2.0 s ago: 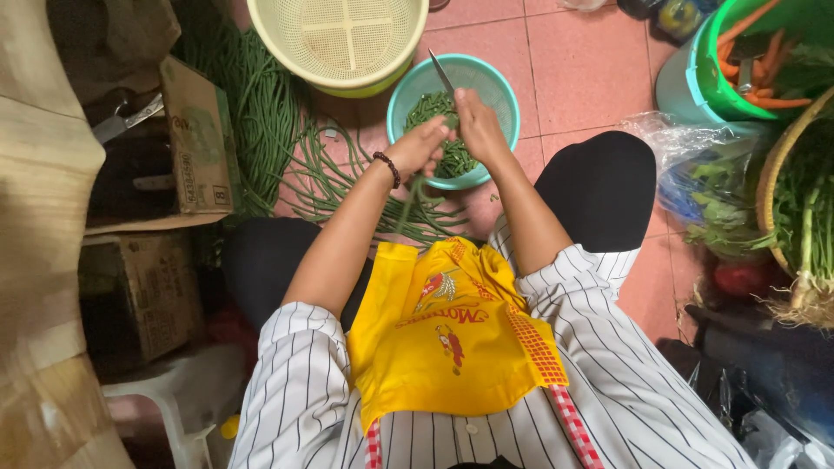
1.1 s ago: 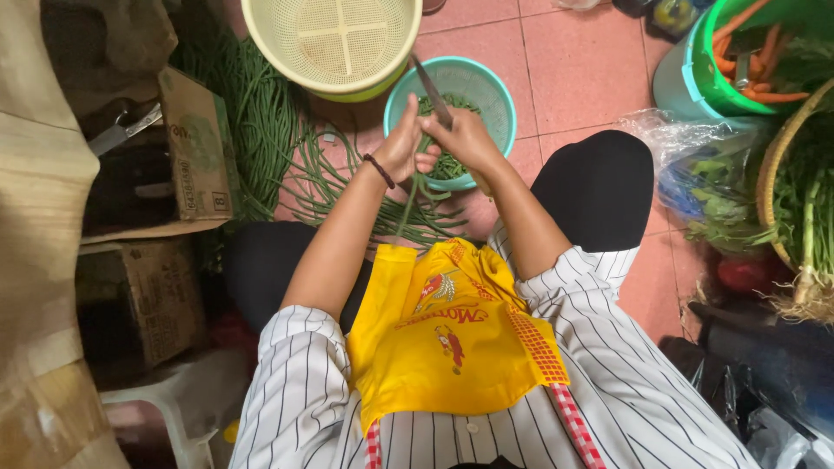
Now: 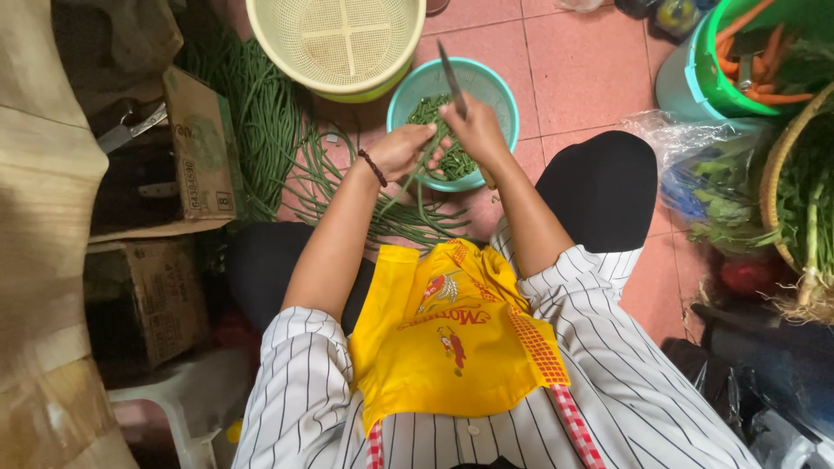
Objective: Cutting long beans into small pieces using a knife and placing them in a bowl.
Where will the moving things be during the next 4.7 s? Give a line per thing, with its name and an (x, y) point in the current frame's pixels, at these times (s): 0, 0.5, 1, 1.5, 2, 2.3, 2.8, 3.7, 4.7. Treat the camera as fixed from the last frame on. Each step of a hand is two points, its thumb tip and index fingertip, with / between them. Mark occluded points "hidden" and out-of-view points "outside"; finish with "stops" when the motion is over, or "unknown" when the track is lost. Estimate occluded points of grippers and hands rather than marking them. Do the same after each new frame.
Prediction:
kitchen knife with white handle: (463, 111) (434, 111) (452, 118) (439, 110) (462, 103) (474, 97) (425, 104) (410, 175) (443, 108)
bunch of long green beans: (421, 164) (414, 166) (420, 167) (413, 151) (413, 156) (420, 148) (413, 137) (396, 106) (436, 131)
left hand: (435, 126)/(446, 144) (435, 125)/(436, 140) (434, 130)/(439, 119) (423, 126)/(429, 137) (430, 130)/(437, 139) (429, 134)/(433, 143) (418, 131)/(421, 138) (396, 108)/(398, 112) (439, 135)/(437, 134)
right hand: (443, 109)/(453, 113) (441, 108)/(441, 115) (430, 120)/(436, 126) (442, 106)/(424, 100) (446, 100)/(454, 103) (461, 88)/(462, 95) (428, 103)/(432, 107) (400, 142)/(398, 180) (447, 103)/(450, 115)

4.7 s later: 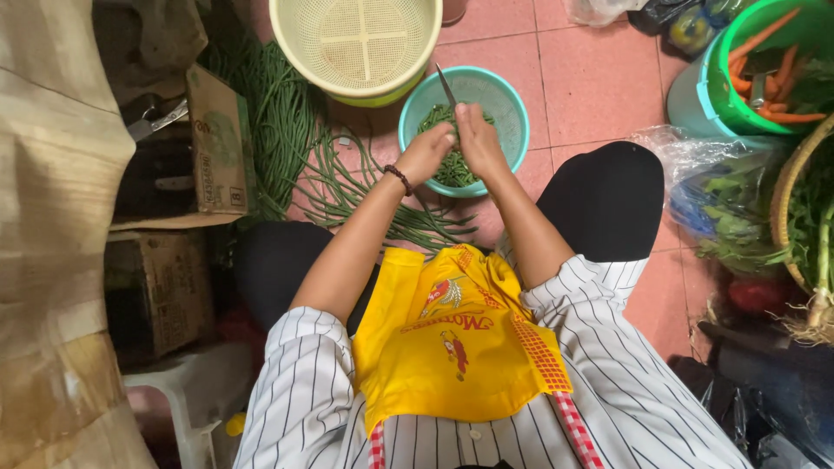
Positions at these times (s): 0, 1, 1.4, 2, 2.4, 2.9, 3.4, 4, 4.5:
kitchen knife with white handle: (457, 112) (449, 113) (469, 124) (457, 112) (480, 115) (451, 108) (440, 111) (450, 106) (434, 112)
bunch of long green beans: (448, 134) (446, 142) (441, 142) (451, 139) (445, 142) (438, 136) (427, 141) (433, 135) hidden
left hand: (451, 138)/(450, 138) (451, 143)/(448, 157) (444, 142)/(444, 155) (453, 140)/(452, 157) (440, 137)/(450, 145) (438, 135)/(441, 139) (432, 133)/(433, 142) (434, 127)/(435, 134) (433, 131)/(438, 130)
right hand: (461, 107)/(463, 120) (453, 111)/(457, 118) (454, 113)/(458, 111) (461, 105)/(458, 128) (461, 113)/(468, 118) (452, 109)/(457, 119) (449, 110)/(444, 109) (448, 104)/(454, 100) (438, 111)/(446, 126)

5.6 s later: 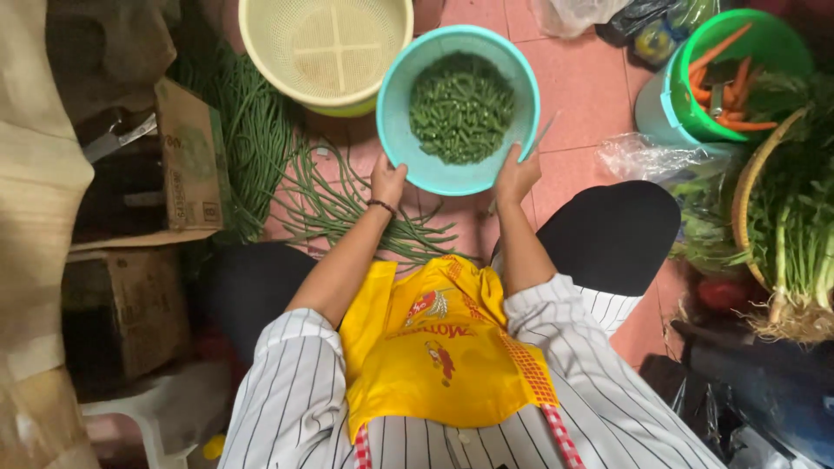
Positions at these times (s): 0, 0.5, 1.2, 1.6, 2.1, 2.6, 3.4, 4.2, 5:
kitchen knife with white handle: (524, 156) (514, 164) (504, 173) (552, 143) (599, 128) (470, 132) (483, 142) (424, 161) (452, 150)
bunch of long green beans: hidden hidden (375, 233) (378, 247) (372, 218) (364, 175) (411, 191) (395, 192) (386, 192)
left hand: (405, 163)/(402, 150) (403, 163)/(399, 152) (408, 255)/(421, 219) (396, 251)/(397, 233) (375, 214)/(376, 204) (370, 136)/(376, 133) (421, 184)/(429, 169) (403, 183)/(400, 164) (399, 179)/(396, 172)
right hand: (514, 143)/(520, 143) (509, 150)/(514, 149) (495, 158)/(500, 168) (542, 127)/(550, 122) (583, 117)/(584, 112) (453, 127)/(440, 122) (456, 134)/(459, 128) (396, 165)/(412, 142) (424, 146)/(423, 146)

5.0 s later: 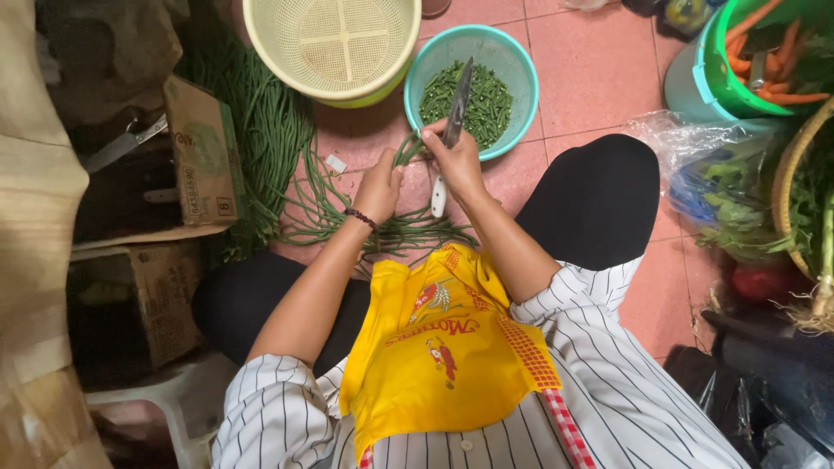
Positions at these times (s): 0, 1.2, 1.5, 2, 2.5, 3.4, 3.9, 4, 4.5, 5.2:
kitchen knife with white handle: (452, 135) (392, 155) (390, 159) (416, 154) (433, 156) (441, 92) (483, 93) (469, 89) (441, 100) (455, 89)
teal plastic colander bowl: (472, 92) (472, 92) (472, 92) (472, 92) (469, 97) (452, 114) stops
bunch of long green beans: (388, 182) (373, 198) (373, 200) (371, 198) (363, 180) (405, 187) (408, 181) (404, 183) (404, 185) (408, 178)
left hand: (402, 169)/(398, 163) (383, 162)/(379, 164) (385, 167)/(385, 171) (389, 161)/(385, 155) (379, 139)/(372, 143) (449, 121)/(448, 129) (447, 124)/(440, 123) (442, 121)/(437, 126) (448, 127)/(446, 136) (435, 120)/(437, 131)
right hand: (424, 134)/(423, 134) (398, 155)/(388, 148) (394, 160)/(391, 159) (396, 159)/(404, 172) (427, 159)/(436, 145) (447, 94)/(456, 105) (472, 82)/(464, 92) (476, 82)/(459, 78) (446, 95)/(450, 111) (462, 82)/(442, 80)

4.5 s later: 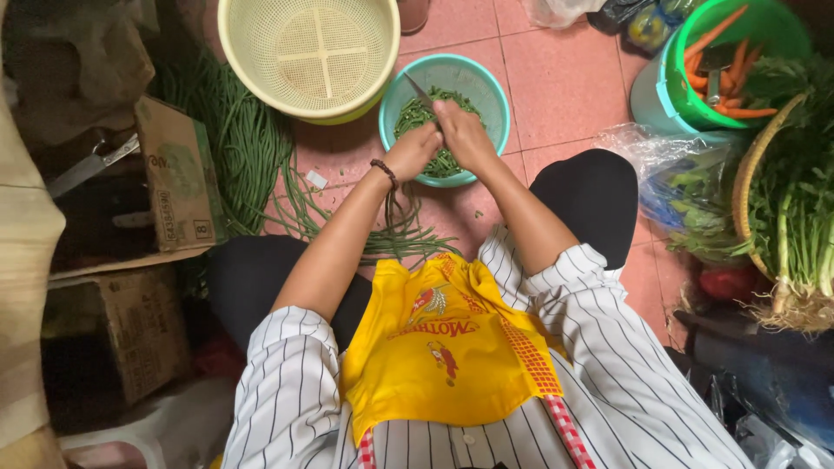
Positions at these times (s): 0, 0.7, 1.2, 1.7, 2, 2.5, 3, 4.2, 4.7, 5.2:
kitchen knife with white handle: (434, 108) (449, 98) (439, 94) (447, 95) (434, 112) (462, 109) (445, 106) (433, 111) (446, 102) (450, 92)
bunch of long green beans: (396, 190) (400, 184) (398, 185) (400, 183) (408, 188) (418, 182) (409, 179) (410, 181) (404, 177) (402, 175)
left hand: (440, 134)/(438, 144) (428, 128)/(430, 138) (440, 133)/(437, 144) (428, 122)/(429, 135) (437, 127)/(440, 140) (435, 137)/(436, 146) (423, 124)/(429, 137) (434, 128)/(434, 143) (422, 116)/(428, 128) (428, 131)/(431, 140)
right hand: (440, 104)/(442, 119) (457, 91)/(436, 89) (439, 97)/(443, 99) (453, 94)/(436, 91) (435, 109)/(443, 115) (442, 107)/(447, 120) (449, 99)/(430, 87) (440, 105)/(438, 116) (437, 103)/(443, 104) (454, 92)/(438, 85)

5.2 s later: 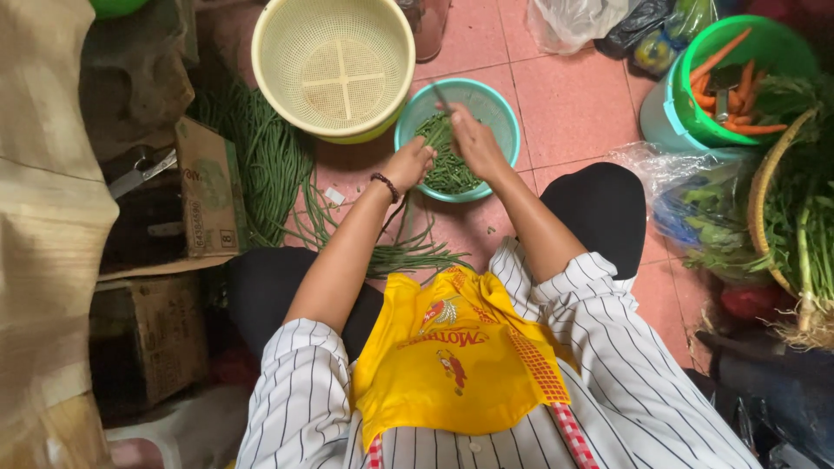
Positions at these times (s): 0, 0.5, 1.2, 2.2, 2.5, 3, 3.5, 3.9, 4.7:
kitchen knife with white handle: (451, 112) (440, 118) (443, 119) (462, 125) (451, 133) (434, 128) (450, 131) (460, 113) (451, 120)
right hand: (454, 112)/(439, 106) (444, 118)/(444, 125) (447, 117)/(440, 111) (444, 125)/(452, 136) (432, 137)/(440, 144) (437, 128)/(427, 125) (431, 134)/(437, 142) (453, 112)/(451, 111) (442, 114)/(438, 125)

